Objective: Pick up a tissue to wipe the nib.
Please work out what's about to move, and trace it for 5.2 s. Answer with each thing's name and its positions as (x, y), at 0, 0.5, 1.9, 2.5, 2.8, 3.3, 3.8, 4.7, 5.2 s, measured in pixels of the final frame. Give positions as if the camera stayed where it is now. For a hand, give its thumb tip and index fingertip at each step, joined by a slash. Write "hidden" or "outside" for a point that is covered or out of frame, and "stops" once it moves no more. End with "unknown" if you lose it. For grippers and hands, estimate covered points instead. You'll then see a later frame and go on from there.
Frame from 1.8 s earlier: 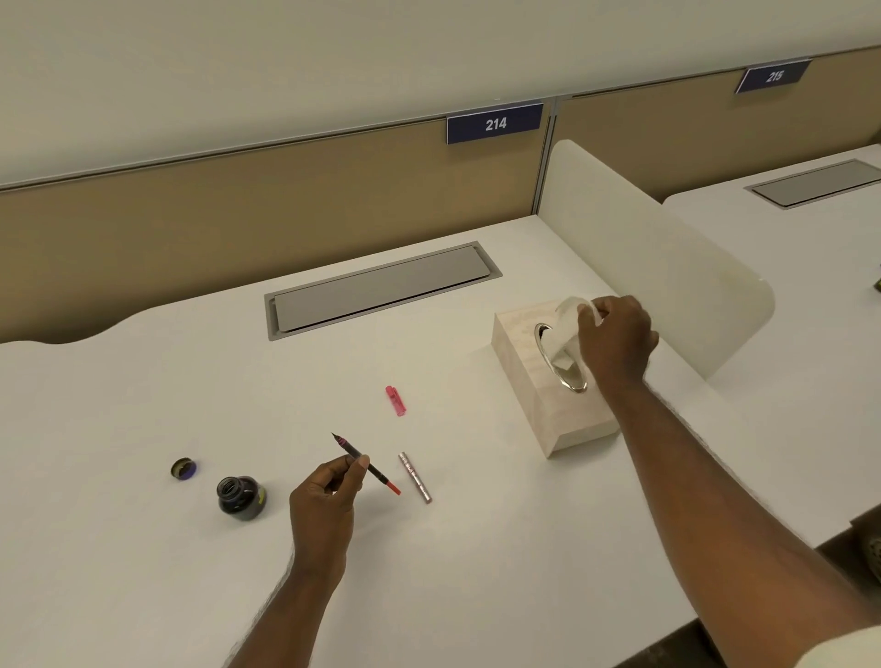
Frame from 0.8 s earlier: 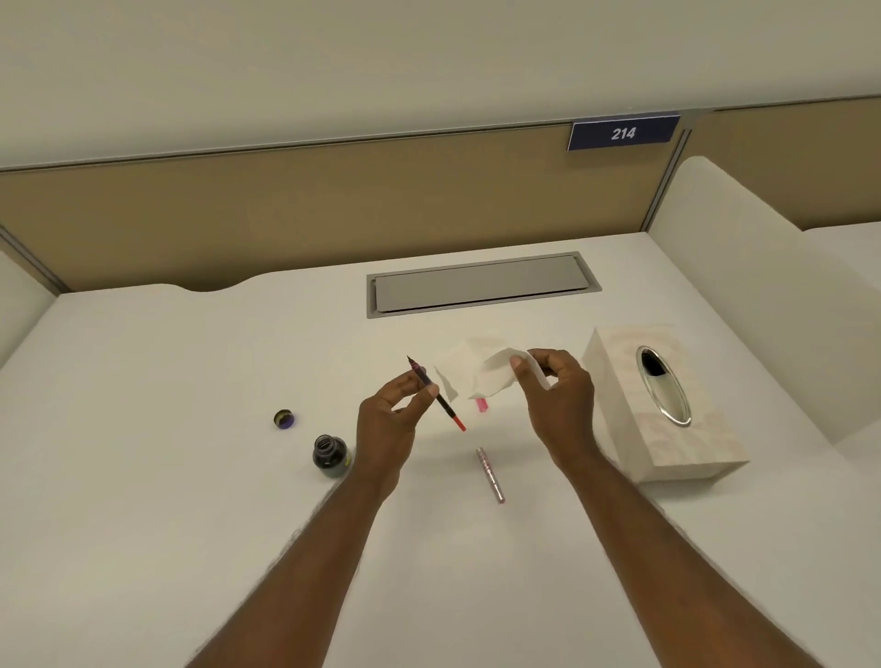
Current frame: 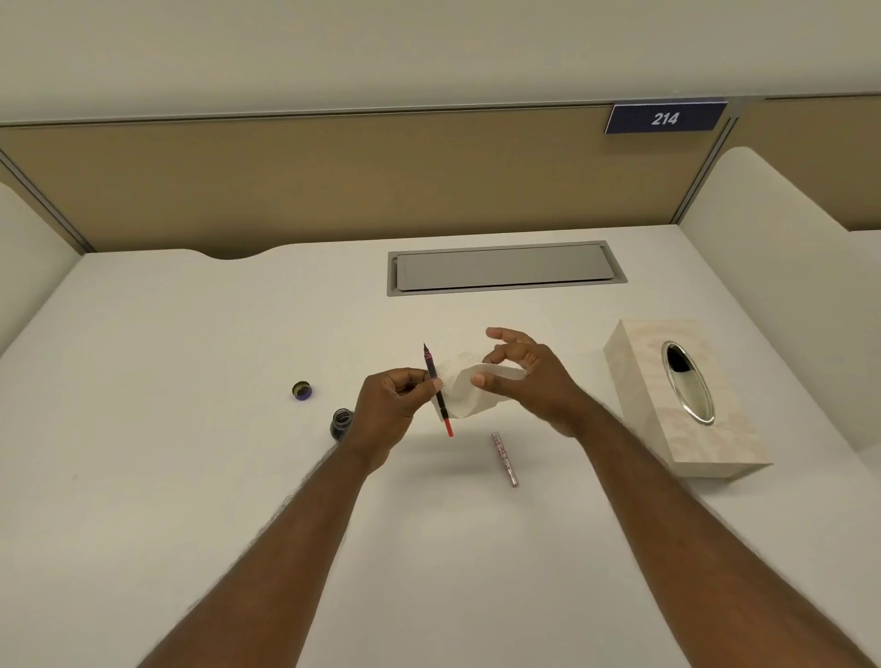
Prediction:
white tissue: (468, 386) (465, 388) (475, 366) (459, 366) (435, 366) (431, 368) (413, 375) (412, 378) (418, 366)
fountain pen nib section with red-tipped converter: (438, 391) (435, 394) (466, 410) (462, 399) (437, 385) (427, 380) (435, 382) (420, 386) (425, 400)
left hand: (436, 382)/(441, 385) (434, 389)/(439, 390) (471, 398)/(470, 391) (460, 390)/(464, 380) (436, 377)/(438, 375) (433, 380)/(431, 387) (412, 391)/(402, 363) (384, 379)/(412, 376) (408, 375)/(417, 367)
right hand: (471, 380)/(481, 373) (480, 387)/(490, 375) (479, 369)/(484, 356) (459, 375)/(465, 364) (464, 375)/(477, 366) (428, 406)/(439, 400) (437, 407)/(444, 406) (425, 402)/(429, 403) (420, 402)/(424, 404)

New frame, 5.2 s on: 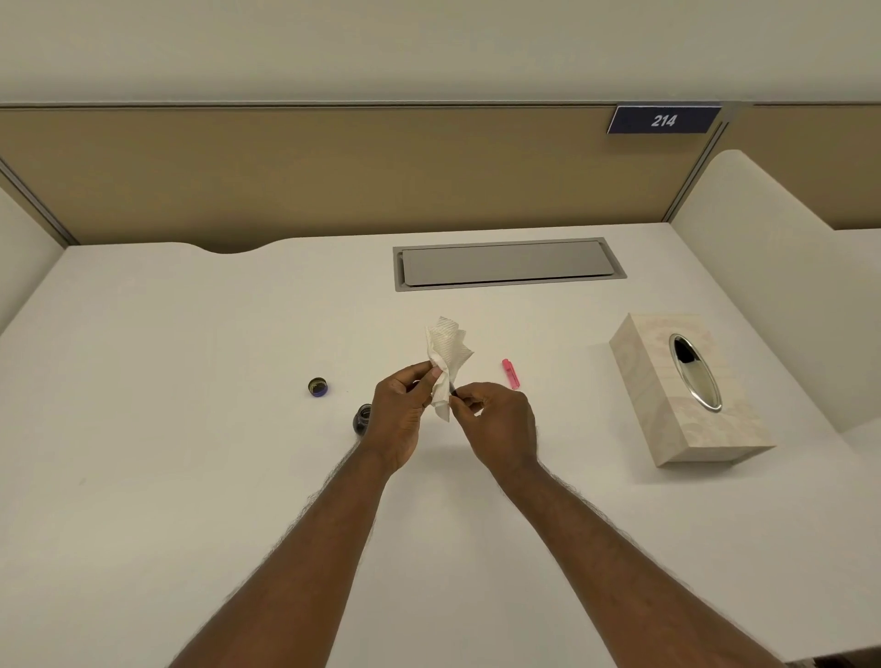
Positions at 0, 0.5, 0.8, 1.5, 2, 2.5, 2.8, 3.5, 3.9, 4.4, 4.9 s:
white tissue: (446, 361) (449, 355) (443, 359) (448, 366) (448, 368) (439, 365) (450, 369) (469, 397) (476, 374) stops
fountain pen nib section with red-tipped converter: (456, 394) (464, 396) (467, 400) (473, 398) (475, 398) (494, 392) (492, 375) (490, 379) (481, 401) (478, 408) (479, 408)
silver-pink pen barrel: (547, 468) (547, 468) (547, 468) (547, 468) (547, 468) (547, 468) (547, 468) (547, 468) (547, 468) (547, 468) (531, 441)
left hand: (437, 370)/(445, 361) (444, 362)/(454, 365) (437, 365)/(445, 378) (443, 374)/(448, 375) (441, 376)/(447, 378) (429, 376)/(437, 374) (437, 372)/(438, 371) (448, 399)/(473, 386) (469, 383)/(481, 386) (456, 373)/(476, 387) (456, 369)/(478, 376)
right hand: (451, 396)/(454, 398) (475, 394)/(475, 412) (474, 399)/(476, 412) (491, 401)/(489, 415) (498, 398)/(497, 417) (500, 401)/(501, 404) (500, 397)/(503, 399) (495, 401)/(498, 402) (483, 411)/(485, 411) (527, 422)/(532, 428) (531, 446)/(533, 453)

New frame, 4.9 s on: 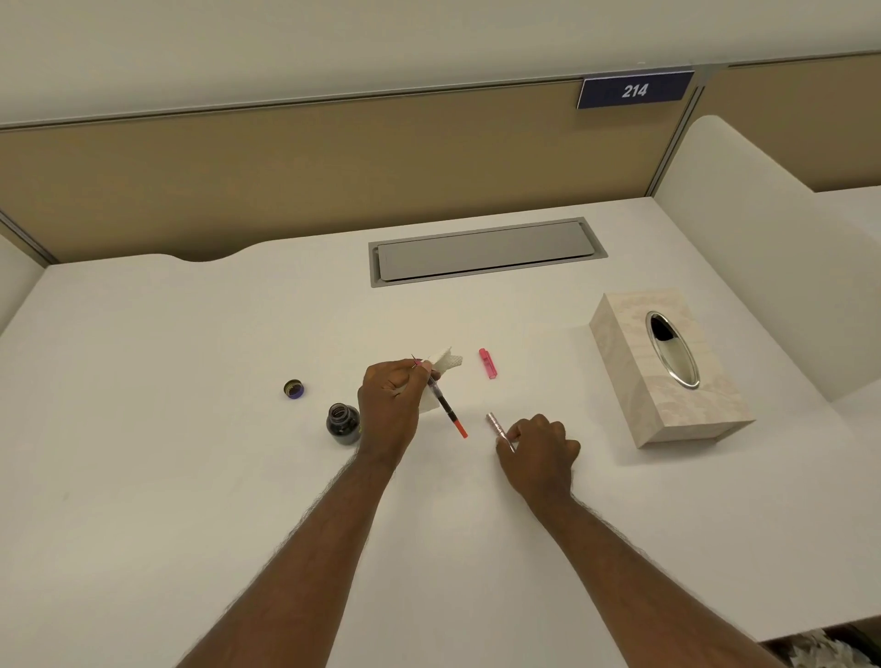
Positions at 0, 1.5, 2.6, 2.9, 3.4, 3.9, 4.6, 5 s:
white tissue: (439, 373) (430, 356) (430, 360) (426, 360) (420, 358) (418, 356) (414, 350) (413, 350)
fountain pen nib section with red-tipped converter: (442, 401) (430, 373) (424, 370) (420, 370) (412, 368) (410, 367) (406, 361) (406, 360)
silver-pink pen barrel: (500, 431) (456, 403) (446, 395) (446, 398) (436, 393) (440, 397) (428, 383) (428, 382)
left hand: (418, 363)/(439, 369) (410, 346)/(432, 355) (410, 354)/(431, 361) (405, 354)/(427, 361) (400, 352)/(422, 362) (393, 353)/(418, 359) (389, 347)/(414, 353) (390, 347)/(413, 350)
right hand: (507, 436)/(509, 442) (462, 415)/(466, 421) (459, 403)/(445, 414) (460, 396)/(439, 414) (441, 405)/(440, 405) (437, 408)/(441, 402) (436, 398)/(438, 394) (439, 397)/(439, 393)

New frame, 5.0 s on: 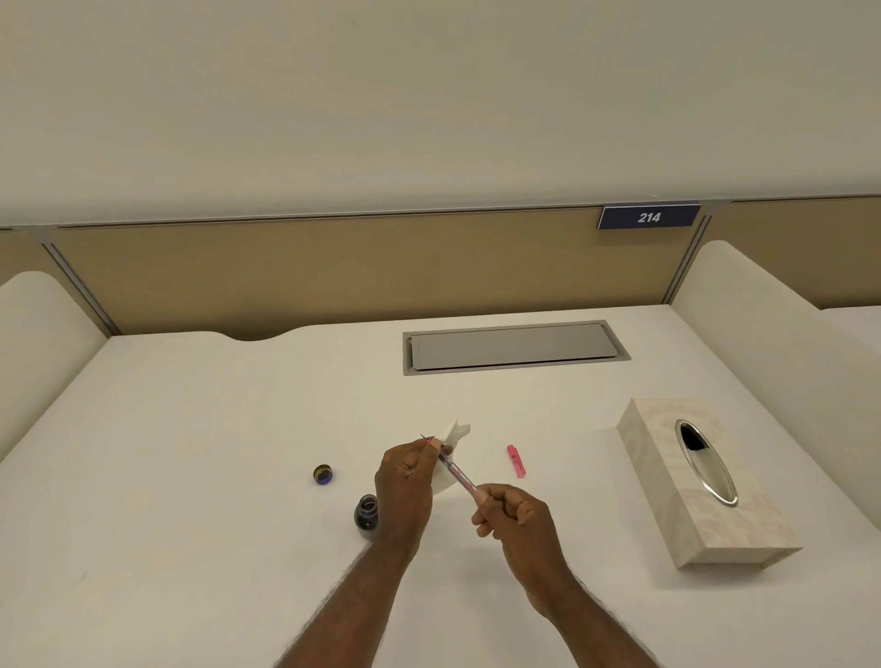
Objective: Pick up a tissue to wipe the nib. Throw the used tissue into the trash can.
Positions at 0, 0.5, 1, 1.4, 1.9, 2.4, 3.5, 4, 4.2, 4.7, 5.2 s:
white tissue: (450, 446) (451, 443) (453, 443) (452, 442) (452, 444) (457, 451) (447, 491) (445, 503) (446, 506) (457, 512) (424, 579)
fountain pen nib section with red-tipped converter: (443, 456) (444, 455) (446, 455) (445, 454) (446, 458) (447, 462) (533, 496) (536, 503) (536, 504) (539, 508) (543, 513)
silver-pink pen barrel: (464, 481) (470, 485) (468, 479) (467, 479) (470, 486) (463, 486) (545, 529) (546, 537) (547, 539) (552, 547) (557, 556)
left hand: (427, 442)/(451, 447) (429, 439)/(452, 445) (430, 438)/(456, 446) (430, 440)/(454, 448) (433, 440)/(456, 450) (436, 446)/(458, 450) (435, 476)/(453, 483) (438, 491)/(448, 480) (440, 495)/(449, 484) (445, 531)/(457, 507) (422, 585)/(390, 565)
right hand: (475, 498)/(474, 493) (474, 497)/(476, 498) (482, 493)/(476, 497) (478, 492)/(476, 493) (470, 496)/(474, 500) (479, 499)/(463, 525) (541, 545)/(543, 553) (540, 561)/(545, 571) (540, 557)/(546, 568) (499, 515)/(508, 501) (429, 563)/(429, 551)

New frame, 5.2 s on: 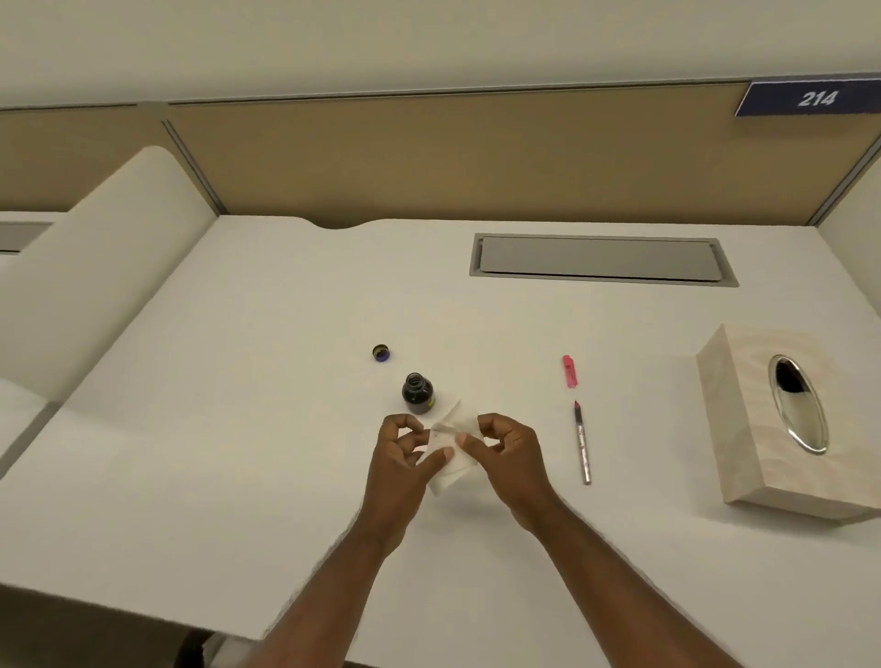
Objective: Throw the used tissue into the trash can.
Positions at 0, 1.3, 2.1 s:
white tissue: (449, 448) outside outside
left hand: (446, 452)/(420, 430) outside outside
right hand: (456, 436)/(458, 427) outside outside/(160, 664)

